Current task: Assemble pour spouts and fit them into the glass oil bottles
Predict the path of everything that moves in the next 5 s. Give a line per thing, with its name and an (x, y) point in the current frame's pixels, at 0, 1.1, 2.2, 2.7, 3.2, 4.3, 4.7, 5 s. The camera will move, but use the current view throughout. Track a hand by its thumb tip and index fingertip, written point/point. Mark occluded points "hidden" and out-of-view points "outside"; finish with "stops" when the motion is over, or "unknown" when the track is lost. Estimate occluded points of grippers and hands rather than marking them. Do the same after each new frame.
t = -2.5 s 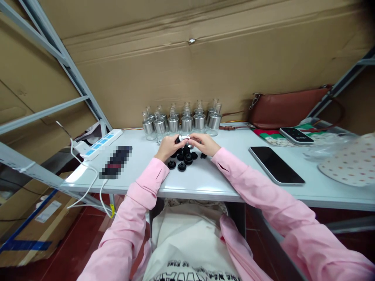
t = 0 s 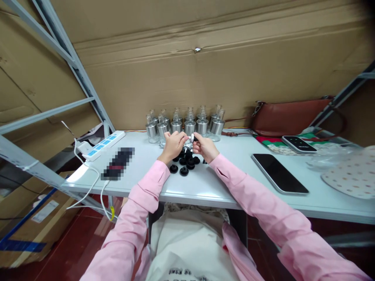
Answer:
black round spout stopper: (195, 138) (187, 137) (199, 148) (197, 154) (196, 157) hidden hidden hidden
white plastic spout insert: (191, 138) (182, 137) hidden hidden hidden hidden hidden hidden
left hand: (188, 136)/(186, 140) (178, 130)/(174, 143) (180, 139)/(181, 139) (178, 136)/(179, 139) (178, 136)/(179, 139) (163, 132)/(161, 126) (160, 134)/(143, 129) (166, 136)/(147, 128)
right hand: (192, 131)/(195, 142) (190, 141)/(188, 137) (201, 149)/(196, 146) (201, 157)/(196, 154) (200, 159)/(195, 157) (199, 152)/(196, 147) (218, 127)/(229, 117) unknown

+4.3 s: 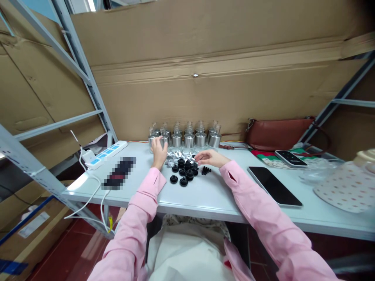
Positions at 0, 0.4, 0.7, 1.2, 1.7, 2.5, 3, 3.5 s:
left hand: (165, 143)/(163, 137) (161, 145)/(145, 139) (166, 147)/(149, 139) (167, 148)/(150, 139) (164, 148)/(151, 140) (165, 144)/(167, 139) (181, 156)/(176, 156) (180, 152)/(181, 148)
right hand: (198, 164)/(195, 158) (215, 140)/(225, 132) unknown

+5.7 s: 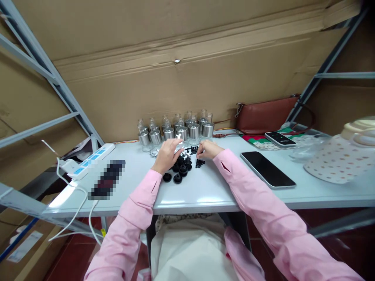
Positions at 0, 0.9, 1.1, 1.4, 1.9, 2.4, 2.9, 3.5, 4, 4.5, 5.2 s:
white plastic spout insert: (179, 137) (179, 139) (180, 138) (181, 139) (182, 140) (185, 142) (186, 144) (186, 144) (190, 140) (189, 140) (185, 140)
black round spout stopper: hidden hidden hidden hidden hidden hidden hidden hidden (173, 158) (172, 157) (177, 146)
left hand: (183, 150)/(183, 142) (184, 151)/(183, 143) (184, 151)/(183, 143) (184, 152)/(183, 143) (185, 152)/(184, 144) (187, 155)/(187, 147) (186, 155)/(187, 148) (187, 156)/(190, 147) (168, 146)/(169, 143) (175, 157)/(176, 156) (178, 149)/(175, 146)

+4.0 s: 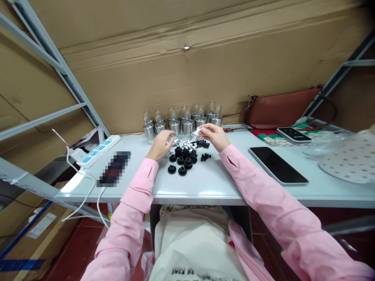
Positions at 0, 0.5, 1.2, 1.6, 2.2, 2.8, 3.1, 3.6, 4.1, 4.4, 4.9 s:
black round spout stopper: (178, 150) (178, 149) (183, 137) (187, 136) (191, 138) (191, 143) (192, 143) (190, 142) (187, 141) stops
left hand: (174, 137)/(175, 134) (180, 149)/(181, 148) (184, 141)/(181, 137) (184, 142)/(185, 137) (189, 146)/(189, 132) (192, 149)/(193, 138) (193, 148)/(191, 141) (191, 147)/(189, 142) (189, 145)/(185, 143) (187, 144)/(185, 144) (185, 148)/(182, 148)
right hand: (200, 129)/(199, 129) (198, 130)/(198, 130) (198, 133)/(198, 131) (199, 132)/(199, 130) (198, 132)/(198, 131) (197, 135)/(196, 133) (195, 137)/(194, 135) (195, 137)/(195, 136) (190, 142)/(189, 138) (189, 142)/(188, 136) (187, 147)/(186, 140)

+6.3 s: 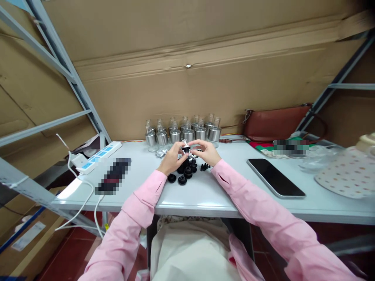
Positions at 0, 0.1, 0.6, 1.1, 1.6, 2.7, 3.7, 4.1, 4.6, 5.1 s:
black round spout stopper: (186, 149) (186, 148) (179, 152) (178, 150) (180, 152) (186, 151) (185, 151) (186, 150) (185, 150) (219, 118)
left hand: (187, 154)/(186, 146) (187, 155)/(188, 147) (179, 155)/(184, 151) (182, 152)/(182, 151) (181, 156)/(182, 145) (184, 153)/(186, 149) (180, 150)/(185, 148) (181, 150)/(186, 147) (180, 147)/(184, 146) (186, 152)/(186, 145)
right hand: (190, 150)/(189, 146) (195, 146)/(191, 144) (209, 150)/(207, 150) (208, 154)/(208, 154) (196, 147)/(197, 146) (189, 151)/(188, 148) (188, 155)/(190, 150) (187, 153)/(191, 149) (187, 152)/(184, 149) (213, 119)/(214, 120)

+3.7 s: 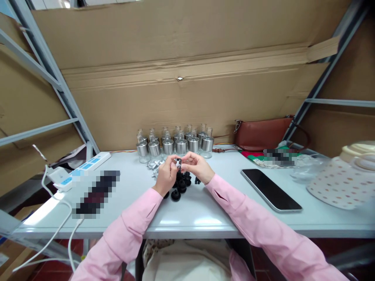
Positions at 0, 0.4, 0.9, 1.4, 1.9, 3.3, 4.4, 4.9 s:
glass oil bottle with steel sleeve: (207, 144) (207, 144) (207, 144) (206, 144) (214, 152) (206, 192) (216, 154) (207, 146)
black round spout stopper: (178, 164) (179, 163) (177, 162) (211, 129) (221, 138) (210, 166) (220, 138) (210, 130)
left hand: (172, 162)/(178, 159) (173, 162)/(178, 159) (172, 159)/(177, 158) (178, 164)/(179, 157) (173, 162)/(174, 160) (209, 239)/(215, 210) (213, 239)/(216, 212) (180, 175)/(187, 174)
right hand: (180, 168)/(183, 162) (180, 166)/(184, 162) (180, 165)/(177, 161) (205, 130)/(206, 130) (216, 139)/(218, 139) (210, 152)/(206, 157) (216, 142)/(216, 123) (208, 136)/(212, 122)

